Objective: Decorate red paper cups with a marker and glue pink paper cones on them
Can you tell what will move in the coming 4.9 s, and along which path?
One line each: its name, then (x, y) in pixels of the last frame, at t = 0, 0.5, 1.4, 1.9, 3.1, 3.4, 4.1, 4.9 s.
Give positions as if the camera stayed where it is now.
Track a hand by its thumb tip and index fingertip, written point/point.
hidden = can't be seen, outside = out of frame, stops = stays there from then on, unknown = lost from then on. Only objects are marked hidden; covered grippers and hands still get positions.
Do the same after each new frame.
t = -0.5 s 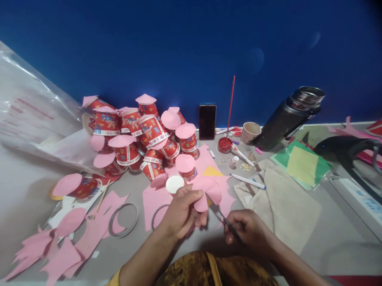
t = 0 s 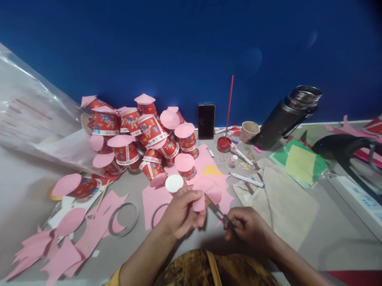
pink paper circle shaped into a cone: (206, 192) (209, 193) (218, 200) (217, 185) (218, 189) (217, 190) stops
black-handled scissors: (225, 218) (268, 201) (274, 207) (279, 209) stops
left hand: (205, 193)/(198, 211) (212, 194)/(210, 201) (223, 202)/(214, 202) (222, 190)/(217, 186) (216, 186)/(208, 188) (217, 187)/(210, 187) stops
right hand: (232, 231)/(226, 236) (263, 215)/(277, 219) (293, 223)/(290, 220) (222, 190)/(226, 193) (222, 182)/(223, 184) (221, 186)/(221, 187) stops

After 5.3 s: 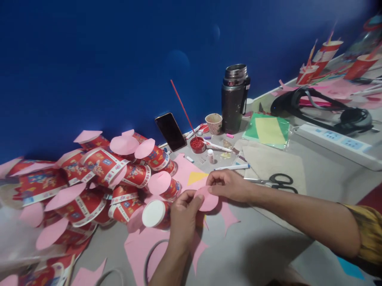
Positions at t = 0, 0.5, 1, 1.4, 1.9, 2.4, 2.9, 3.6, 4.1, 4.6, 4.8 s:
pink paper circle shaped into a cone: (207, 199) (208, 197) (208, 200) (209, 200) (209, 200) (212, 203) (209, 203) (215, 199) (211, 194) (211, 201) (210, 199)
white glue stick: (211, 156) (211, 156) (211, 156) (211, 156) (211, 156) (211, 156) (211, 156) (211, 156) (215, 155) (215, 175) (211, 183)
left hand: (204, 193)/(201, 196) (206, 194)/(203, 196) (205, 194)/(202, 197) (205, 194)/(201, 197) (204, 193)/(202, 196) (205, 195)/(203, 201) (206, 194)/(203, 201) (206, 204)/(207, 203) (199, 204)/(202, 203) (208, 207)/(212, 210) (209, 209)/(211, 209)
right hand: (209, 192)/(210, 191) (211, 189)/(212, 190) (211, 192)/(212, 193) (208, 194)/(212, 193) (211, 193)/(212, 193) (210, 193)/(212, 194) (210, 194)/(210, 193) (217, 158)/(216, 150) (214, 160)/(214, 159) (215, 179)/(209, 176) (210, 190)/(204, 186)

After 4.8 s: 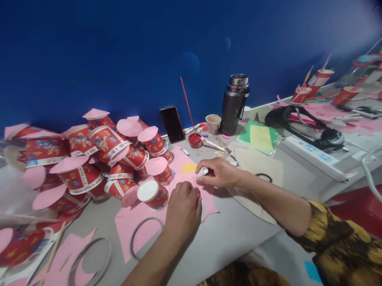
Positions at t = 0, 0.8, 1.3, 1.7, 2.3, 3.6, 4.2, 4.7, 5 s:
white glue stick: (202, 172) (194, 172) (197, 173) (196, 173) (192, 177) (206, 152) (205, 159) stops
left hand: (196, 196)/(199, 197) (197, 197)/(200, 195) (197, 197)/(200, 195) (197, 197)/(200, 195) (197, 197)/(200, 195) (190, 190)/(191, 186) (188, 186)/(187, 187) (193, 184)/(185, 175) (195, 185)/(191, 182)
right hand: (201, 179)/(196, 175) (195, 174)/(192, 173) (198, 177)/(195, 175) (199, 175)/(196, 174) (196, 180)/(194, 179) (213, 153)/(210, 148) (203, 161)/(206, 165) (199, 181)/(203, 181) (201, 183)/(204, 184)

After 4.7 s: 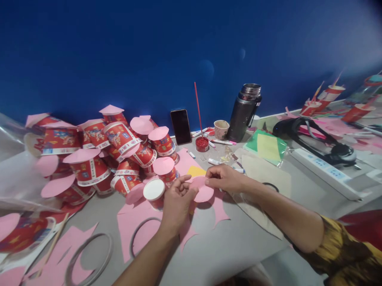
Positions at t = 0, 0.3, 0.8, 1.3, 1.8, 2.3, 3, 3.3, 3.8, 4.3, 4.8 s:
pink paper circle shaped into a cone: (202, 190) (203, 192) (204, 196) (204, 198) (203, 200) (203, 197) (200, 189) (200, 191) (202, 195) (202, 194) (199, 182)
left hand: (200, 187)/(191, 177) (201, 188)/(197, 185) (203, 188)/(197, 194) (202, 190)/(195, 195) (201, 191)/(197, 198) (201, 191)/(197, 202) (201, 188)/(198, 193) (197, 185)/(196, 195) (197, 187)/(192, 202) (201, 188)/(198, 203) (199, 192)/(195, 172)
right hand: (206, 185)/(209, 185) (207, 187)/(210, 188) (208, 190)/(211, 191) (209, 192)/(212, 193) (208, 194)/(213, 195) (203, 191)/(213, 193) (206, 183)/(216, 186) (205, 186)/(215, 187) (205, 189)/(216, 190) (203, 191)/(216, 192) (208, 174)/(200, 177)

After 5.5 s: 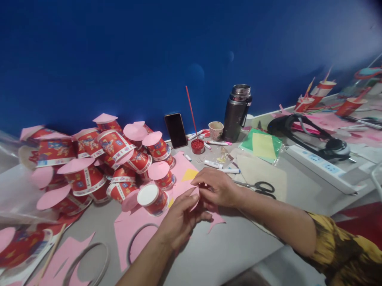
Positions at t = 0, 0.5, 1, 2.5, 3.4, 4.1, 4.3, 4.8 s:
pink paper circle shaped into a cone: (194, 199) (191, 202) (195, 197) (185, 193) (189, 195) (192, 185) (192, 185) (191, 188)
white glue stick: (213, 164) (213, 164) (213, 164) (208, 162) (193, 190) (195, 184) stops
left hand: (203, 194)/(208, 193) (195, 185)/(205, 191) (197, 189)/(203, 190) (177, 181)/(192, 178) (179, 182)/(194, 172) (186, 184)/(191, 181) (188, 185)/(193, 186) (190, 186)/(194, 194)
right hand: (201, 185)/(192, 188) (200, 192)/(193, 198) (197, 193)/(183, 184) (209, 165)/(213, 164) (191, 194)/(192, 190) (194, 187)/(196, 185) stops

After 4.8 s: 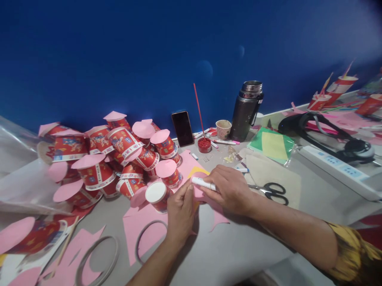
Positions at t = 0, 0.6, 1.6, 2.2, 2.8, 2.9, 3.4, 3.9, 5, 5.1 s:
left hand: (197, 184)/(202, 192) (194, 182)/(187, 202) (192, 183)/(194, 199) (193, 183)/(198, 190) (194, 184)/(199, 188) (193, 184)/(198, 186) (192, 182)/(198, 182) (196, 185)/(199, 189) unknown

